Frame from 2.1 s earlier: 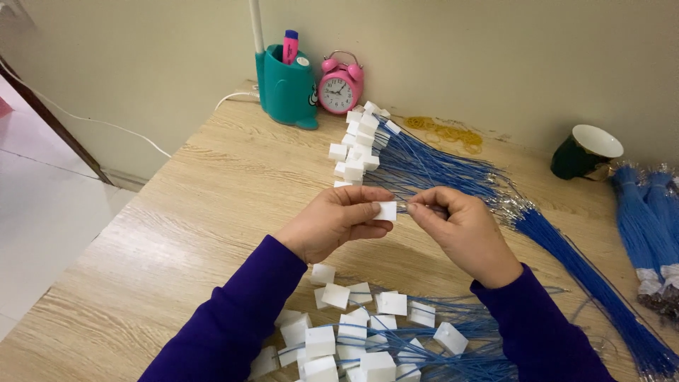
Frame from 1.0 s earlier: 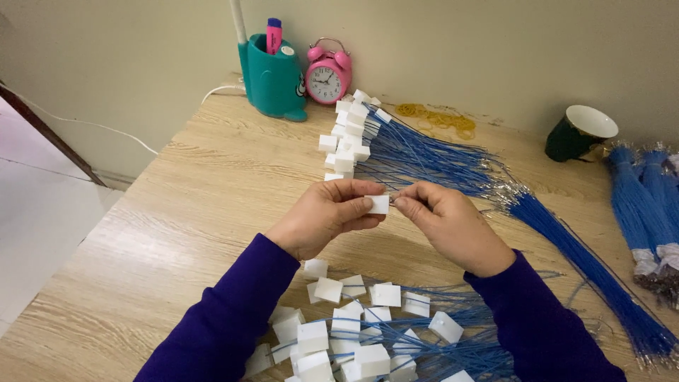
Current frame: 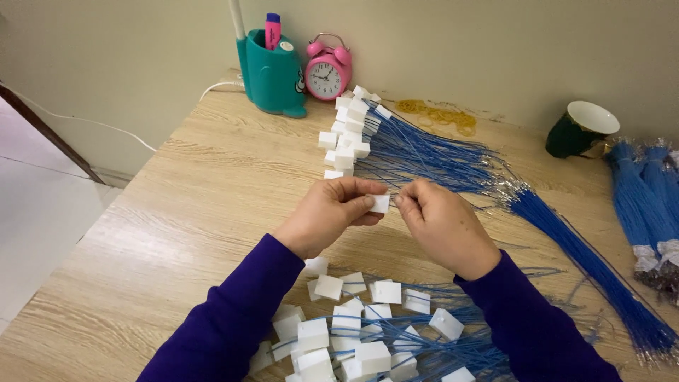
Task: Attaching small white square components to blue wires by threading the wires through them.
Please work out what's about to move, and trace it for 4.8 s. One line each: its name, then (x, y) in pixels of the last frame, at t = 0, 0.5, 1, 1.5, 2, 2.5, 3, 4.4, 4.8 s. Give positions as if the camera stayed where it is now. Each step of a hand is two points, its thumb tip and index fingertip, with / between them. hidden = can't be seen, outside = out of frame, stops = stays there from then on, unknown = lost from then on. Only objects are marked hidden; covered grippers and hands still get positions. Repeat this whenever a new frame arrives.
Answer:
white square connector with blue wire: (379, 203) (381, 203) (380, 206) (383, 206) (354, 82) hidden hidden hidden hidden
tied light blue wire bundles: (643, 207) (643, 207) (643, 207) (643, 207) (643, 207) (643, 207) (658, 195) outside outside
single dark blue wire: (421, 202) (423, 202) (421, 204) (422, 203) (431, 117) hidden hidden hidden hidden
left hand: (373, 201)/(383, 189) (374, 202)/(385, 190) (374, 205)/(384, 193) (377, 203)/(387, 192) (344, 80)/(361, 68) (352, 87)/(354, 82) (337, 193)/(342, 169) (300, 218)/(311, 203) (303, 218)/(314, 204)
right hand: (402, 202)/(401, 204) (401, 202)/(403, 206) (402, 201)/(402, 205) (399, 196)/(405, 204) (475, 147)/(465, 156) (633, 179)/(639, 178) (619, 217)/(650, 208) outside outside

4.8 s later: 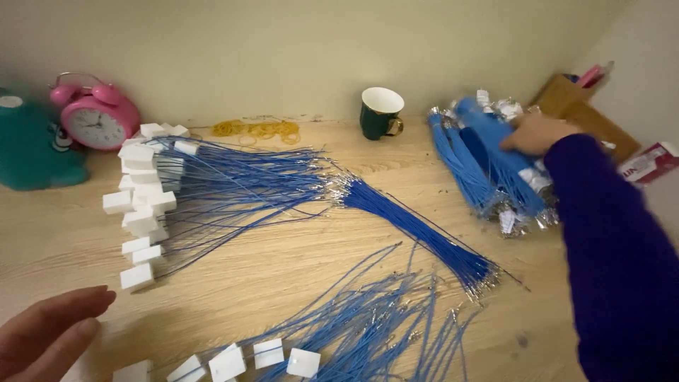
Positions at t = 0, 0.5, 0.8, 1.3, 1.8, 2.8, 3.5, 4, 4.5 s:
white square connector with blue wire: (303, 363) (303, 363) (303, 363) (303, 363) (303, 363) (303, 363) (303, 363) (303, 363) (315, 371)
tied light blue wire bundles: (504, 149) (474, 162) stops
loose bunch of dark blue wires: (414, 227) (414, 227) (414, 227) (414, 227) (421, 221) (412, 272) stops
left hand: (94, 325)/(110, 296) (100, 323)/(114, 298) (130, 314)/(146, 289) (164, 281)/(181, 254) (249, 239)/(268, 201) (263, 208)/(253, 173) (193, 371)/(199, 334) (254, 378)/(252, 334) outside/(307, 363)
right hand: (502, 147)/(513, 137) (417, 189)/(417, 192) (411, 204)/(425, 212) (423, 202)/(432, 211) (394, 204)/(404, 192) (420, 193)/(425, 194) (422, 194)/(438, 197) unknown

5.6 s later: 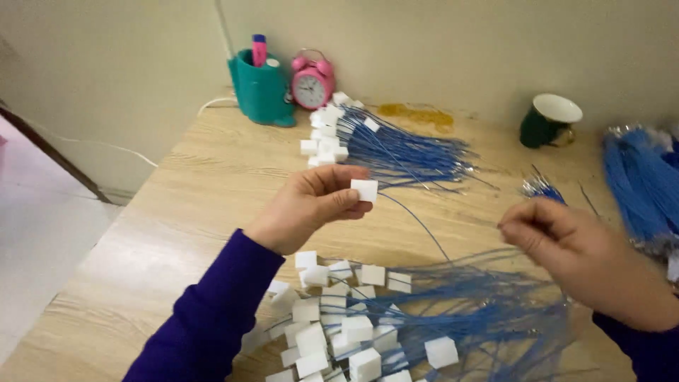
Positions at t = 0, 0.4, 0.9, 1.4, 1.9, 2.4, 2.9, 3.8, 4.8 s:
white square connector with blue wire: (364, 190) (357, 195) (355, 198) (359, 202) (358, 203) (363, 209) (369, 215) stops
single dark blue wire: (509, 226) (409, 188) (404, 195) (401, 201) (407, 201) (408, 209) stops
left hand: (357, 196)/(366, 177) (347, 196)/(357, 183) (347, 200)/(357, 184) (350, 203)/(362, 188) (350, 204)/(361, 190) (353, 207)/(364, 196) (360, 214)/(369, 202) (359, 213)/(371, 199) (359, 208)/(370, 196)
right hand: (509, 230)/(502, 237) (401, 189)/(403, 198) (395, 194)/(389, 194) (394, 202)/(387, 200) (397, 199)/(394, 202) (393, 203)/(392, 212) (388, 209)/(387, 216) (388, 209)/(388, 216) (386, 200)/(390, 211)

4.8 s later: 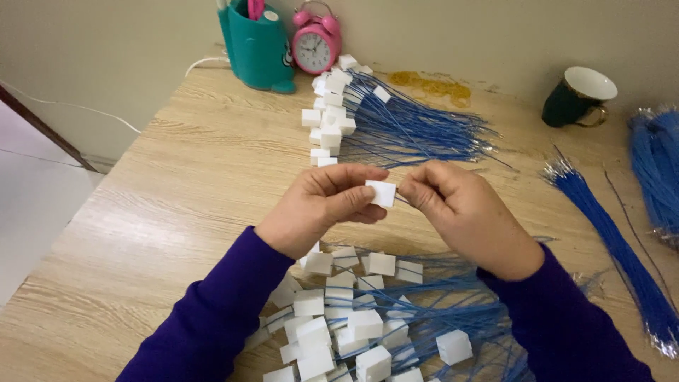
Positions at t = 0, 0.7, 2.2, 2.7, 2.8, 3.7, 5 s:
white square connector with blue wire: (381, 193) (336, 128) hidden hidden hidden hidden hidden
white square connector with blue wire: (454, 347) (454, 347) (449, 346) (470, 265) (468, 239) (381, 180) (341, 158)
single dark blue wire: (426, 197) (457, 172) hidden hidden hidden hidden hidden
left hand: (372, 192)/(384, 178) (345, 136)/(360, 104) (421, 227)/(437, 213) (441, 249)/(455, 226) (447, 260)/(459, 209) (367, 177)/(378, 165) (319, 159)/(333, 143)
right hand: (403, 184)/(405, 196) (473, 244)/(474, 246) (464, 358)/(453, 320) (487, 269)/(480, 267) (485, 242)/(479, 248) (465, 200)/(454, 187) (584, 186)/(591, 208)

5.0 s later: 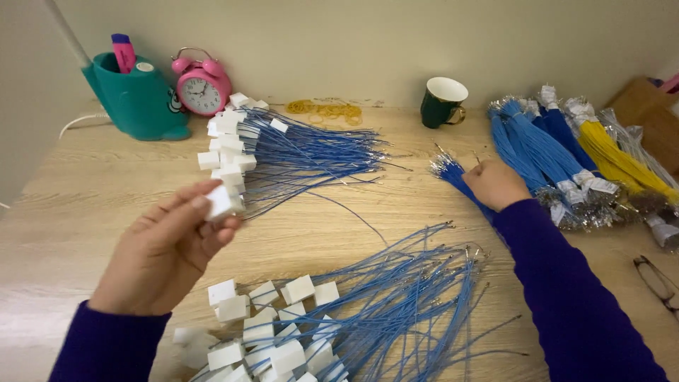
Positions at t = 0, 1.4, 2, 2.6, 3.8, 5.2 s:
white square connector with blue wire: (223, 202) (277, 221) (277, 224) (279, 227) (287, 235) (286, 236)
single dark blue wire: (477, 166) (326, 203) (323, 209) (321, 215) (325, 225) (325, 226)
left hand: (205, 206)/(218, 187) (267, 223)/(278, 207) (268, 225)/(278, 210) (270, 229)/(282, 214) (278, 236)/(290, 221) (276, 237)/(289, 222)
right hand: (463, 175)/(473, 192) (316, 209)/(314, 209) (307, 211)/(305, 215) (302, 218)/(302, 223) (302, 227)/(302, 230) (303, 229)/(304, 235)

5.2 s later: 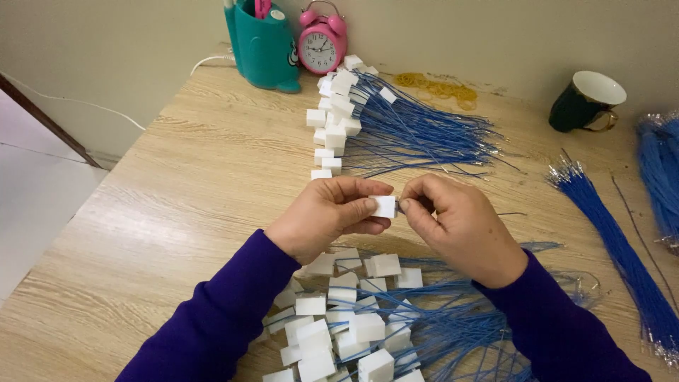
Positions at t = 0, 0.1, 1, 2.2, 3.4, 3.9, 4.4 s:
white square connector with blue wire: (383, 206) (385, 208) (353, 64) hidden hidden hidden hidden
white square connector with blue wire: (383, 264) (383, 264) (383, 264) (392, 213) (365, 192) (374, 194) (372, 191)
single dark blue wire: (431, 206) (431, 206) (422, 93) hidden hidden hidden hidden
single dark blue wire: hidden hidden hidden hidden (628, 173) (463, 166) (418, 188)
left hand: (374, 204)/(388, 193) (377, 206)/(390, 194) (344, 58)/(356, 50) (388, 191)/(395, 181) (362, 190)/(374, 181) (368, 189)/(378, 181) (367, 190)/(380, 179)
right hand: (406, 203)/(406, 210) (406, 204)/(405, 210) (476, 121)/(477, 133) (409, 214)/(400, 215) (623, 170)/(641, 178) (453, 170)/(448, 166) (401, 187)/(398, 183)

